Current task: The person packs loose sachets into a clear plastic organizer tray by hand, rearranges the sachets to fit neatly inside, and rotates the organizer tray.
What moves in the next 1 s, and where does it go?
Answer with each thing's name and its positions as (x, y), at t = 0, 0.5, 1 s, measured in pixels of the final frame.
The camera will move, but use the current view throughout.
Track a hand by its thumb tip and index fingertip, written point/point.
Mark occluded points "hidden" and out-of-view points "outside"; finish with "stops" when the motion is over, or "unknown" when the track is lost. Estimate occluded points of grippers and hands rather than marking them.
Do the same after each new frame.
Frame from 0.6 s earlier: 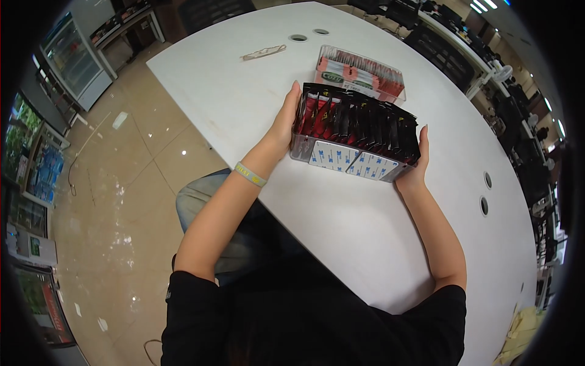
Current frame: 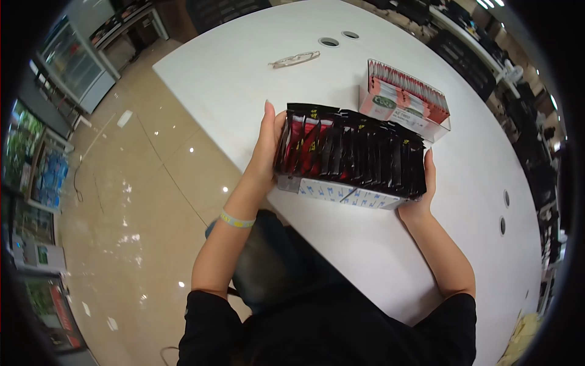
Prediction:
left hand: (268, 103)/(311, 112) (275, 113)/(294, 110) (292, 130)/(300, 126)
right hand: (427, 151)/(397, 136) (428, 162)/(400, 149) (437, 168)/(409, 153)

